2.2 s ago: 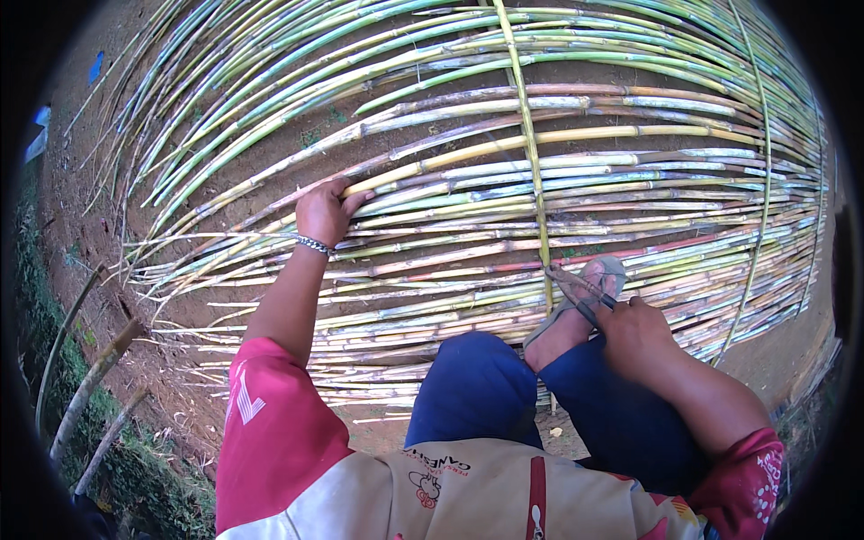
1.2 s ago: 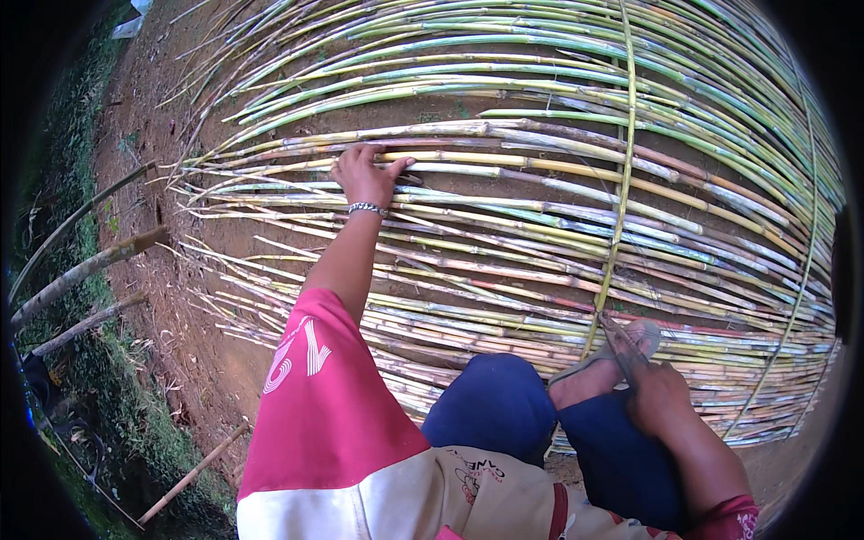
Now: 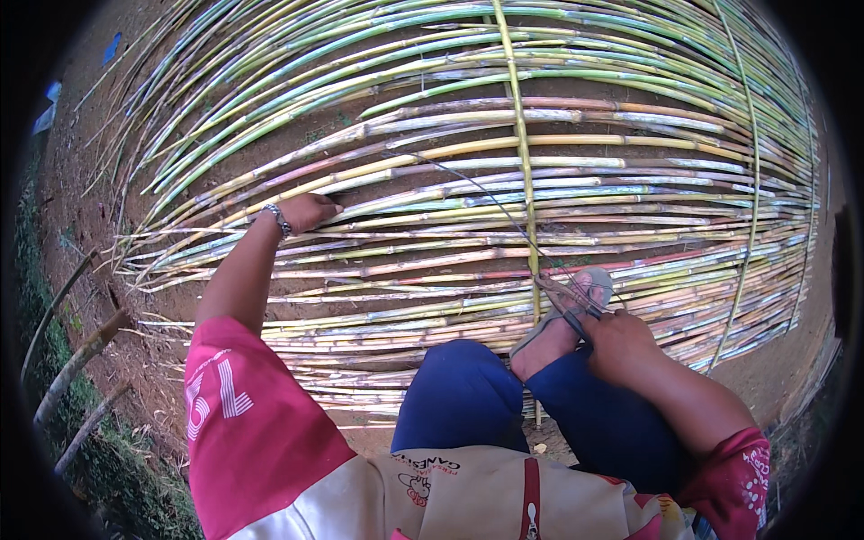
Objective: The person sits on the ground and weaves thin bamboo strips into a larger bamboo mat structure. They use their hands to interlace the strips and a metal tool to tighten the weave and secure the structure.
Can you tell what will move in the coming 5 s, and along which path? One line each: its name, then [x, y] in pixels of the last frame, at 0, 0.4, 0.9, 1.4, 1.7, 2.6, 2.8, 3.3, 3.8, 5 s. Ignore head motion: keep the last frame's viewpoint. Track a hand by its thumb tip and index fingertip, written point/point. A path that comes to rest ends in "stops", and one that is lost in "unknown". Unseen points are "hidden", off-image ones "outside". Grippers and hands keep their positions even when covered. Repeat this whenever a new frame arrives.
metal pincers: [566, 304] [567, 302] [568, 302] [564, 303] [565, 302] [566, 299] [566, 295] [566, 318] [556, 325] [564, 305]
long thin wire: [499, 205] [509, 191] [532, 204] [521, 209] [502, 229] hidden hidden [608, 196] [608, 196] hidden
left hand: [344, 208]/[332, 213] [336, 213]/[323, 210] [329, 206]/[315, 214] [331, 211]/[318, 208] [328, 214]/[316, 206] [487, 224]/[452, 173] [487, 226]/[449, 182] [491, 234]/[454, 193] [526, 250]/[479, 189] [541, 263]/[501, 194]
right hand: [599, 351]/[592, 329] [601, 350]/[592, 327] [601, 347]/[594, 327] [598, 351]/[593, 332] [599, 347]/[594, 329] [600, 342]/[600, 327] [600, 337]/[601, 324] [579, 335]/[576, 340] [558, 339]/[558, 344] [595, 363]/[595, 299]

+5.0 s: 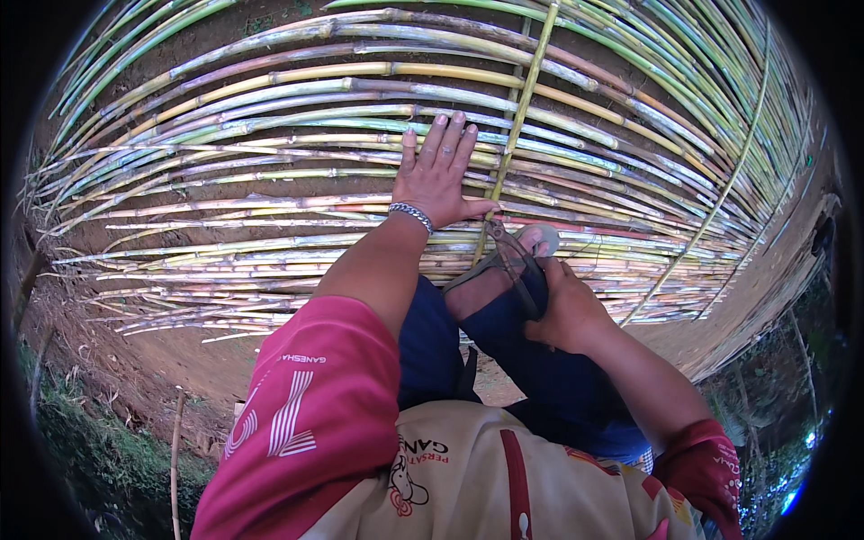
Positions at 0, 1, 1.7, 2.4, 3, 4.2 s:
metal pincers: [514, 261] [520, 256] [510, 265] [511, 267] [526, 252] [538, 213]
left hand: [495, 208]/[471, 126] [507, 194]/[493, 121] [552, 155]/[563, 128] [544, 152]/[556, 132] [539, 151]/[555, 134] [536, 151]/[557, 134]
right hand: [535, 327]/[545, 262] [547, 299]/[541, 271] [522, 309]/[520, 279] [512, 332]/[525, 282] [548, 305]/[550, 297] [580, 215]/[572, 203]

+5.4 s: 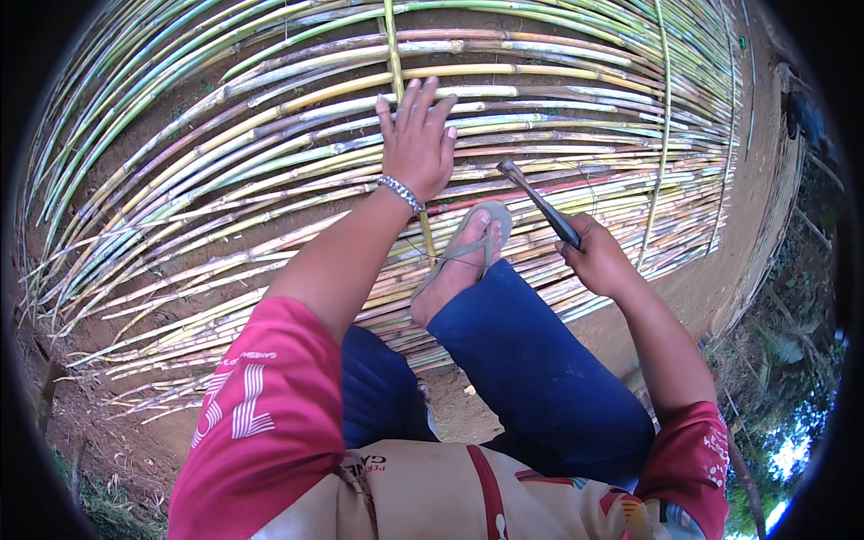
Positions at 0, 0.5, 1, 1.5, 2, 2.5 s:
metal pincers: [537, 201] [473, 229] [491, 209] [479, 209] [475, 211] [478, 194]
left hand: [452, 135]/[451, 106] [344, 200]/[370, 202] [320, 237]/[273, 212] [437, 150]/[446, 111] [459, 135]/[458, 97] [446, 137]/[456, 102]
right hand: [560, 245]/[555, 218] [523, 250]/[521, 240] [537, 236]/[528, 226] [530, 237]/[521, 223] [522, 225]/[508, 205] [529, 185]/[501, 163]

